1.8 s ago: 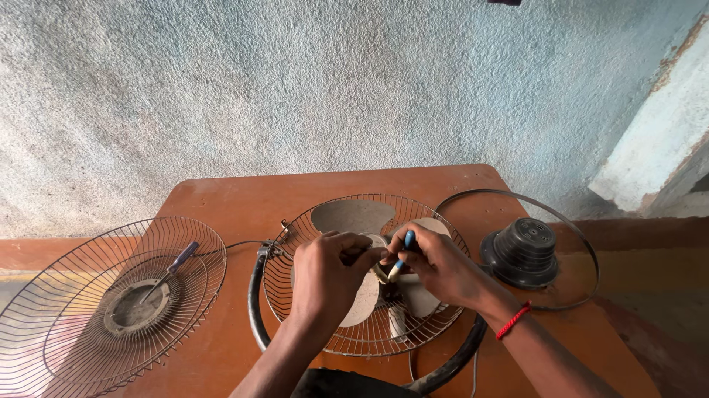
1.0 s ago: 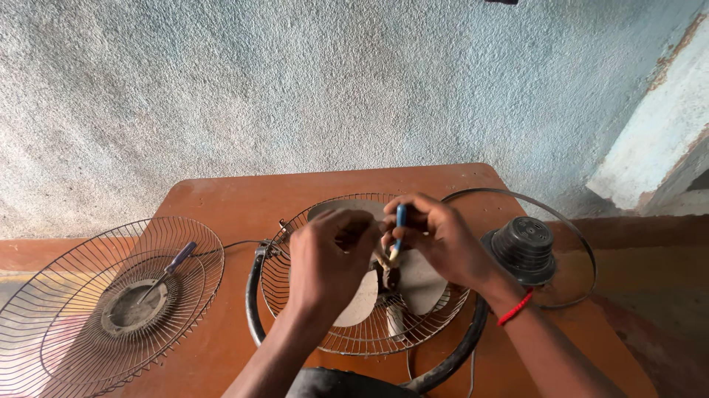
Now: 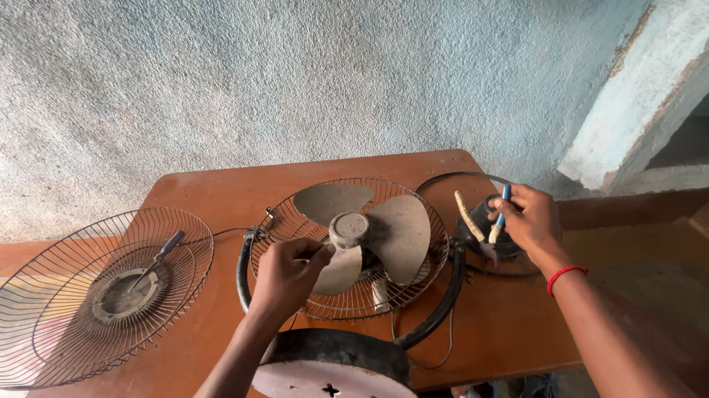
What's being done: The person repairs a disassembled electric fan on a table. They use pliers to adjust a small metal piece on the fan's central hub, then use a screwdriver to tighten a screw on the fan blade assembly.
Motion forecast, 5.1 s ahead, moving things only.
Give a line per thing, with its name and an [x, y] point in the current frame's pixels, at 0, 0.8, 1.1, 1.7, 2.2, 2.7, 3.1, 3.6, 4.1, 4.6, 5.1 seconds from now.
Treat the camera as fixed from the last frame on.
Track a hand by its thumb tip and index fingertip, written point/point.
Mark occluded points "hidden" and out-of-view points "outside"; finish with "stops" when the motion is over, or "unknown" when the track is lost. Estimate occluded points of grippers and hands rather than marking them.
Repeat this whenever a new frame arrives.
blue-handled pliers: [491, 230] [466, 222] [460, 226] [458, 232] stops
electric fan with grey blades: [350, 251] [350, 251] [350, 251] [350, 251] [350, 251] [351, 253] [355, 249] [364, 248] [366, 248] stops
left hand: [330, 250]/[325, 252] [346, 265]/[339, 269] [334, 264]/[327, 266] [300, 274]/[297, 266] [357, 279]/[356, 271] [362, 272]/[370, 266] [361, 265]/[358, 258] [368, 277]/[361, 271] [369, 286]/[363, 261] [369, 277]/[361, 263] [365, 284]/[360, 275]
right hand: [496, 201]/[495, 195] [460, 222]/[471, 215] [451, 227]/[459, 212] [476, 236]/[477, 237] [459, 328]/[450, 351] [406, 311]/[390, 295] [390, 306]/[402, 315] [401, 304]/[403, 303] [399, 300]/[401, 299] [401, 296]/[408, 301] [404, 301]/[414, 306]

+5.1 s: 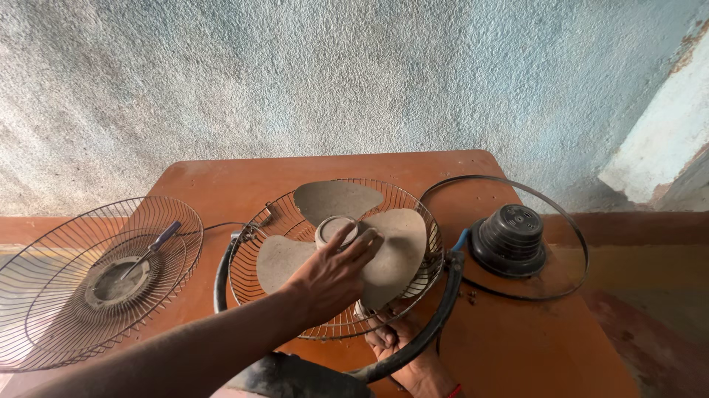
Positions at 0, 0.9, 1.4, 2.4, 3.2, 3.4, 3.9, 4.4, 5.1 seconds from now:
left hand: [343, 290]/[340, 280] [351, 287]/[341, 273] [349, 298]/[342, 278] [346, 287]/[348, 257] [343, 280]/[339, 271] stops
right hand: [387, 311]/[397, 318] [385, 319]/[401, 325] [381, 318]/[379, 308] [385, 318]/[394, 318] [381, 314]/[389, 313] [380, 314]/[387, 312] [380, 313]/[387, 310] [380, 308]/[393, 313] [379, 307]/[394, 317]

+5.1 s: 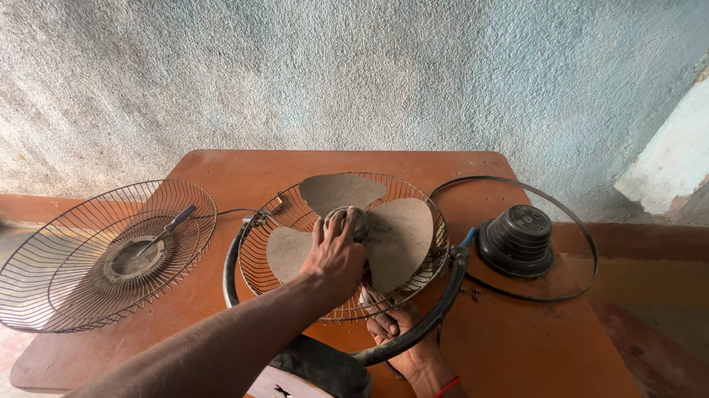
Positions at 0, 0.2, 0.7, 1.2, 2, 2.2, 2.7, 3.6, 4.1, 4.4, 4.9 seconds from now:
right hand: [383, 302]/[397, 312] [384, 304]/[378, 294] [384, 303]/[391, 306] [382, 299]/[382, 297] [374, 280]/[379, 282] [372, 281]/[377, 282] [364, 281]/[377, 269] [360, 283]/[375, 270] [384, 285]/[384, 274] [373, 290]/[375, 289] [367, 310]/[365, 310]

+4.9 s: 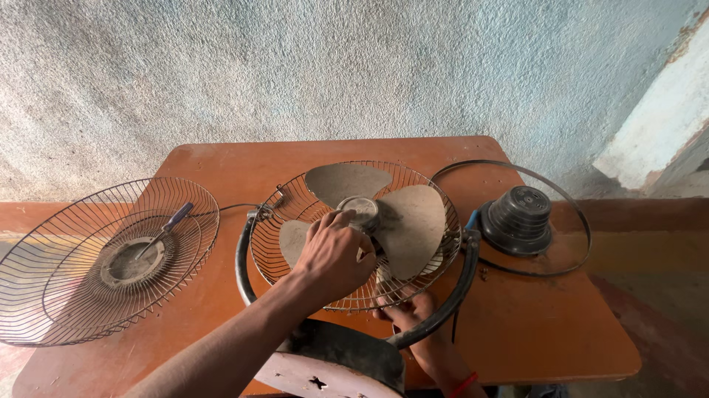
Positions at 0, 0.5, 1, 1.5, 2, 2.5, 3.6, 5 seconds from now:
small metal screw: hidden hidden hidden hidden [438, 289] [451, 252] [468, 249] [469, 227]
left hand: [366, 260]/[369, 257] [366, 260]/[367, 256] [369, 255]/[368, 249] [361, 256]/[362, 251] [399, 261]/[399, 249] [437, 258]/[434, 247] [462, 262]/[459, 245] [460, 223]/[458, 217]
right hand: [382, 300]/[378, 301] [372, 350]/[367, 338] [383, 343]/[377, 335] [444, 366]/[438, 360] [451, 298]/[441, 286] [464, 262]/[461, 249] [484, 257]/[477, 242] [484, 241]/[480, 225]

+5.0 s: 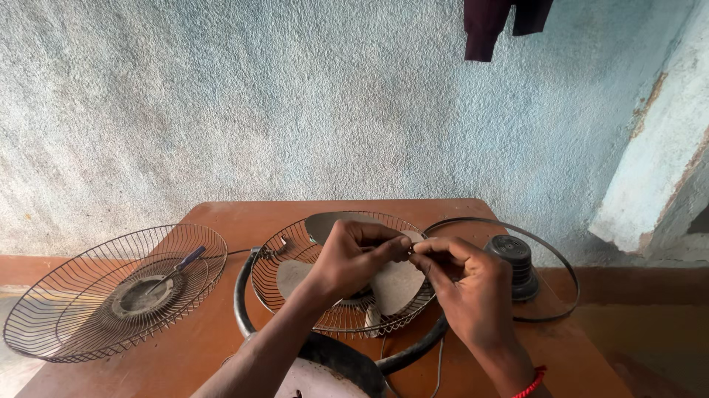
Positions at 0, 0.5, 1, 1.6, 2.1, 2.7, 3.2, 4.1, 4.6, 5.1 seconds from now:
left hand: [404, 246]/[406, 244] [407, 258]/[411, 245] [403, 255]/[409, 256] [403, 257]/[410, 257] [403, 258]/[409, 257] [384, 261]/[404, 245] [394, 254]/[406, 241] [400, 262]/[402, 259] [389, 264]/[403, 250] [398, 251]/[402, 242]
right hand: [421, 260]/[418, 247] [422, 262]/[421, 251] [427, 259]/[425, 255] [426, 265]/[423, 262] [424, 269]/[421, 269] [425, 266]/[421, 263] [426, 265]/[422, 263] [420, 261]/[417, 246] [417, 265]/[411, 249] [421, 265]/[416, 247]

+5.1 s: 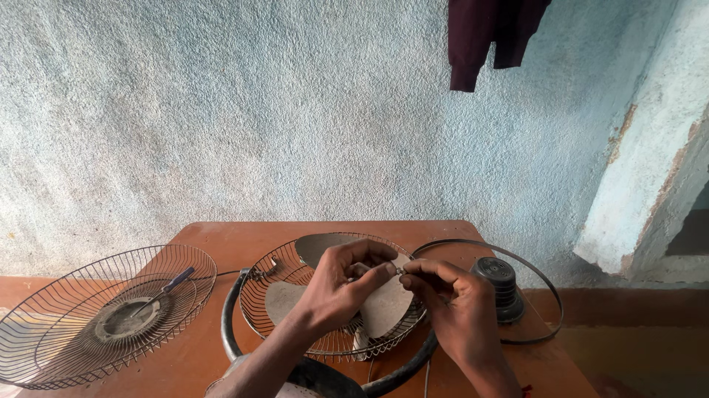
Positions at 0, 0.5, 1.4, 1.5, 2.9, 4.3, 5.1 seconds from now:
small metal screw: [400, 270] [399, 271] [399, 272] [398, 273] [418, 258] hidden hidden
left hand: [389, 270]/[393, 260] [389, 269]/[388, 276] [388, 278]/[389, 277] [387, 282]/[394, 276] [412, 263]/[417, 258] [413, 299]/[419, 292] [279, 264]/[272, 276]
right hand: [411, 283]/[407, 265] [411, 283]/[405, 264] [410, 285]/[403, 267] [408, 286]/[401, 269] [423, 268]/[417, 256] [473, 344]/[492, 339] [387, 248]/[397, 244]

